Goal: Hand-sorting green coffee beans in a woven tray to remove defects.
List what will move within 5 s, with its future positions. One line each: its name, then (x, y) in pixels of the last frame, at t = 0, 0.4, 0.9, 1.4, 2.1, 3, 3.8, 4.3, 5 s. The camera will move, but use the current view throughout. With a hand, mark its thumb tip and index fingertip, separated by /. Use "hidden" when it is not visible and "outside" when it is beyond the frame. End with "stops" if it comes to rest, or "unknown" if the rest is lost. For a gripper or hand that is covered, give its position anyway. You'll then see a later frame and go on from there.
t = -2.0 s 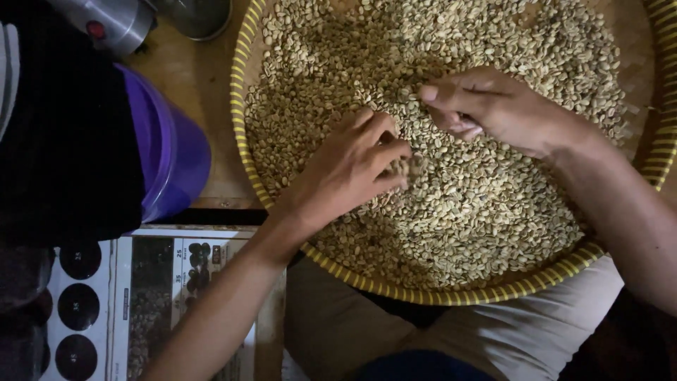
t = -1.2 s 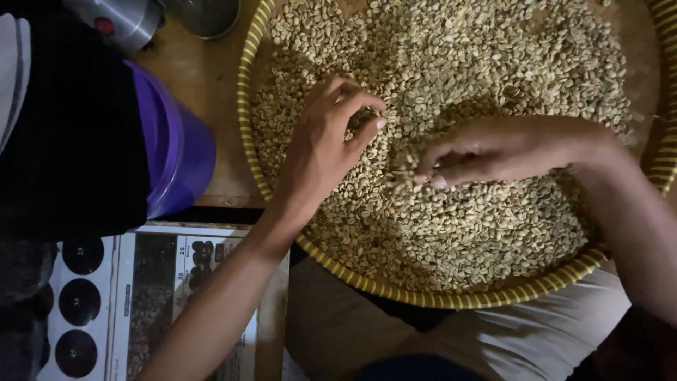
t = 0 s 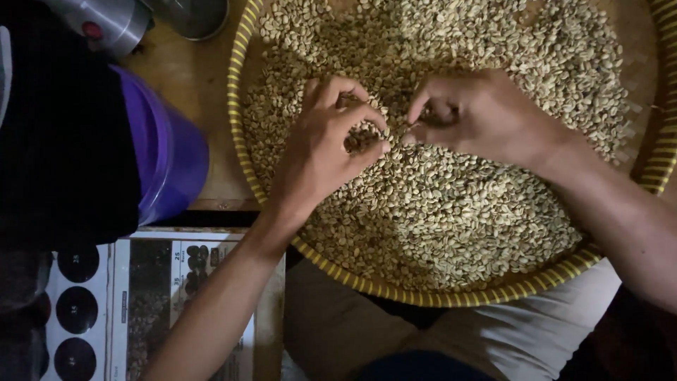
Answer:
left hand: (388, 143)/(376, 122) (370, 113)/(366, 106) (369, 125)/(372, 116) (372, 132)/(371, 128) (376, 130)/(376, 121) (367, 124)/(364, 110) (366, 125)/(364, 115) (409, 207)/(401, 147) (377, 129)/(376, 116)
right hand: (411, 141)/(416, 128) (428, 91)/(417, 96) (418, 120)/(401, 126) (415, 145)/(394, 147) (416, 150)/(402, 144) (408, 172)/(389, 163) (384, 194)/(377, 187) (423, 99)/(440, 134) (429, 116)/(425, 116)

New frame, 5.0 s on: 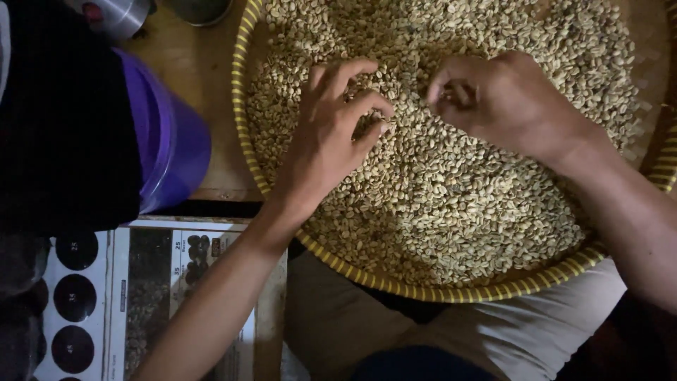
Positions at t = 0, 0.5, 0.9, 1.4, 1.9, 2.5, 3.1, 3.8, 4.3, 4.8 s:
left hand: (383, 120)/(383, 107) (366, 100)/(366, 92) (362, 100)/(362, 91) (385, 113)/(376, 101) (400, 160)/(390, 143) (405, 166)/(398, 157) (406, 125)/(392, 99) (379, 123)/(379, 115) (381, 129)/(384, 117) (397, 156)/(396, 138)
right hand: (437, 108)/(433, 108) (400, 148)/(385, 138) (378, 163)/(368, 151) (425, 109)/(419, 122) (421, 106)/(435, 122) (421, 103)/(426, 115) (414, 126)/(406, 138) (411, 149)/(410, 130) (421, 139)/(403, 139) (431, 98)/(412, 95)

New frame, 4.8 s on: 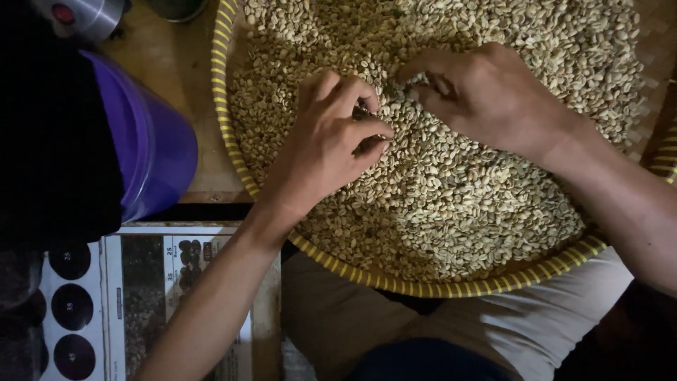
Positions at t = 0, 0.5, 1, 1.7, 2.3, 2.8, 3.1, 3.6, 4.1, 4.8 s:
left hand: (388, 149)/(386, 131) (388, 117)/(379, 95) (378, 140)/(381, 134) (374, 127)/(378, 120) (393, 160)/(397, 148) (384, 147)/(376, 142) (384, 143)/(375, 142) (381, 144)/(378, 139) (391, 147)/(382, 135) (410, 164)/(404, 154)
right hand: (419, 86)/(399, 84) (404, 129)/(398, 129) (415, 88)/(403, 93) (440, 153)/(406, 156) (444, 149)/(431, 162) (416, 171)/(398, 158) (422, 168)/(400, 156) (420, 170)/(406, 158) (421, 151)/(422, 149) (427, 85)/(447, 105)

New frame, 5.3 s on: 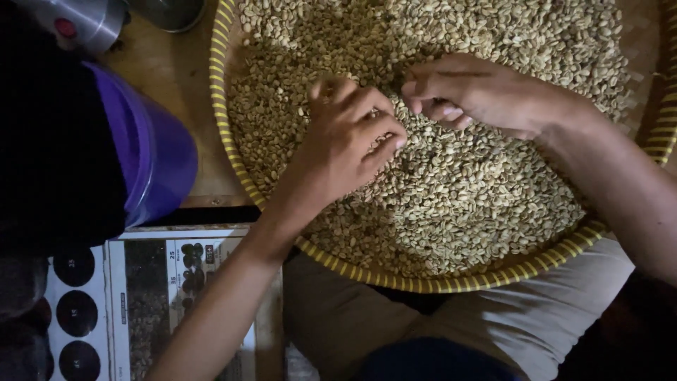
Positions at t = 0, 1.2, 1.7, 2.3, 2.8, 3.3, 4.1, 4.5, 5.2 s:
green coffee beans: (423, 135) (423, 135) (423, 135) (423, 135) (423, 135) (423, 135) (481, 90) (472, 100) (480, 119)
left hand: (402, 144)/(394, 131) (382, 141)/(387, 138) (383, 130)/(378, 109) (372, 126)/(371, 110) (365, 124)/(379, 112) (386, 126)/(404, 91) (509, 175)/(463, 51) (460, 102)/(473, 33) (432, 109)/(480, 50)
right hand: (413, 89)/(423, 116) (414, 74)/(445, 105) (412, 132)/(400, 129) (408, 167)/(392, 152) (438, 68)/(444, 92) outside outside outside unknown

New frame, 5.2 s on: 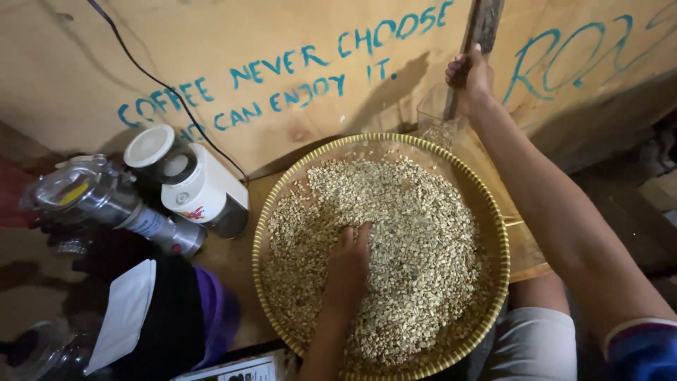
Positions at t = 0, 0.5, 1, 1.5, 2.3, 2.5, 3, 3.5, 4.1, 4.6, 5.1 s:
green coffee beans: (376, 252) (374, 255) (365, 248) (363, 251) (356, 246) (359, 243) (359, 252) (349, 250) (362, 239) (346, 247) (353, 246)
left hand: (356, 251)/(367, 224) (363, 253)/(364, 224) (372, 250)/(351, 217) (341, 223)/(323, 217) (308, 205)/(293, 192) (309, 203)/(293, 191) (302, 207)/(301, 199) (360, 304)/(332, 219) (332, 239)/(342, 217) (342, 288)/(326, 240) (333, 283)/(315, 229)
right hand: (478, 45)/(458, 63) (477, 43)/(439, 67) (398, 146)/(388, 141) (354, 250)/(348, 230) (343, 176)/(334, 166) (319, 173)/(310, 166) (317, 232)/(316, 238) (362, 292)/(353, 213) (373, 222)/(353, 205) (387, 265)/(359, 228) (396, 281)/(367, 208)

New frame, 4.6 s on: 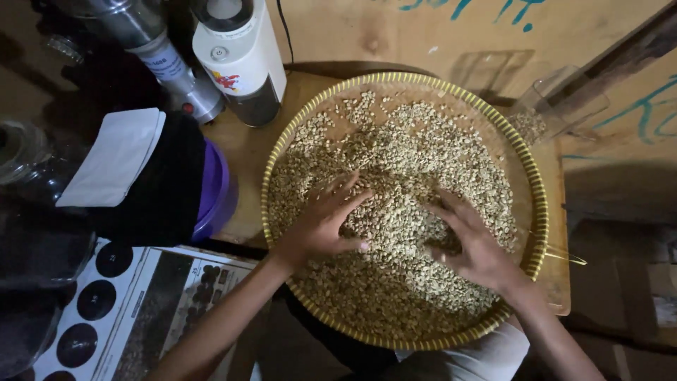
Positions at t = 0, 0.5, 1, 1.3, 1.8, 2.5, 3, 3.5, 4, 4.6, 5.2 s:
left hand: (372, 254)/(372, 193) (350, 233)/(358, 171) (360, 202)/(379, 175) (370, 230)/(381, 197) (360, 183)/(383, 160) (405, 151)/(400, 124) (394, 184)/(408, 186) (408, 246)/(390, 183) (352, 192)/(375, 174) (404, 211)/(402, 173) (435, 255)/(412, 196)
right hand: (426, 251)/(419, 200) (415, 262)/(425, 175) (430, 180)/(409, 186) (403, 244)/(389, 199) (400, 190)/(389, 165) (381, 275)/(380, 218) (405, 208)/(402, 169) (380, 240)/(392, 206) (413, 206)/(409, 182) (400, 215)/(399, 183) (432, 204)/(437, 199)

